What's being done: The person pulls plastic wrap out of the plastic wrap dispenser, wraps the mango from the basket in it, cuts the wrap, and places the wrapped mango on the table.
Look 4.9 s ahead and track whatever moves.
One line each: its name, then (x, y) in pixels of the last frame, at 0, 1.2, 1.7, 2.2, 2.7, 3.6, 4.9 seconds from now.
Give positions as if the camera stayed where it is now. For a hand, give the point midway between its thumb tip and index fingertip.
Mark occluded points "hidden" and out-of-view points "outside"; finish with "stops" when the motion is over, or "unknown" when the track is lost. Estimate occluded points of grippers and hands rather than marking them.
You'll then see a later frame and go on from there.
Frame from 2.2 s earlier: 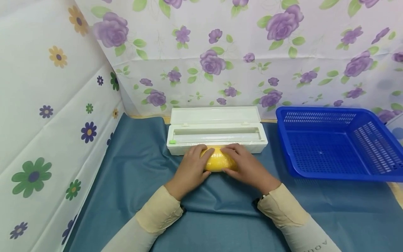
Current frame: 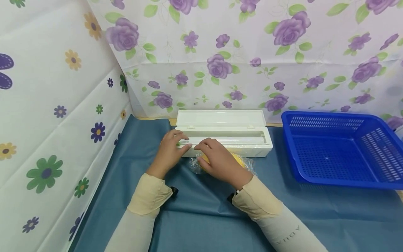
right hand: (194, 153) (176, 144) stops

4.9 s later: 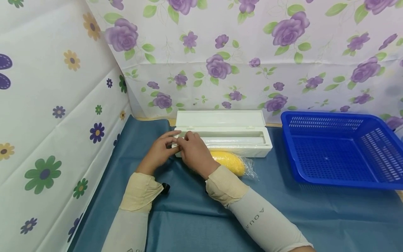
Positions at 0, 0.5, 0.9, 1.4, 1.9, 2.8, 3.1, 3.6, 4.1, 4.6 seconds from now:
right hand: (177, 145) (181, 145) (182, 145) (184, 145) (186, 145) (188, 145) stops

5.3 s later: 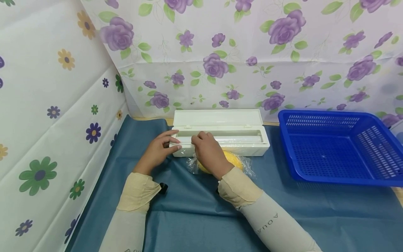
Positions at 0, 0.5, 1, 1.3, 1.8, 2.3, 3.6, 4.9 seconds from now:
right hand: (192, 144) (193, 144) (194, 144) (195, 144) (196, 144) (198, 144) (202, 145) (207, 145)

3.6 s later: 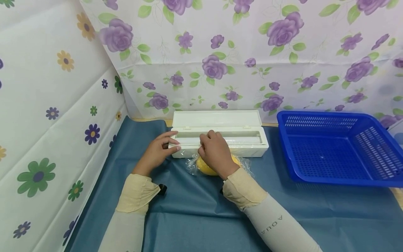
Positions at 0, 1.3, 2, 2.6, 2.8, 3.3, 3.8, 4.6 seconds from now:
right hand: (202, 146) (207, 146) (208, 145) (210, 145) (211, 145) (212, 146) stops

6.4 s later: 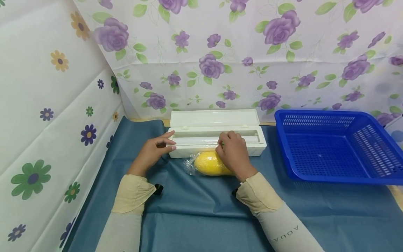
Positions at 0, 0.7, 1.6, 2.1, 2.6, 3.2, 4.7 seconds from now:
green slide cutter: (222, 144) (223, 145) (226, 144) (226, 144) (227, 145) (229, 145) (231, 145)

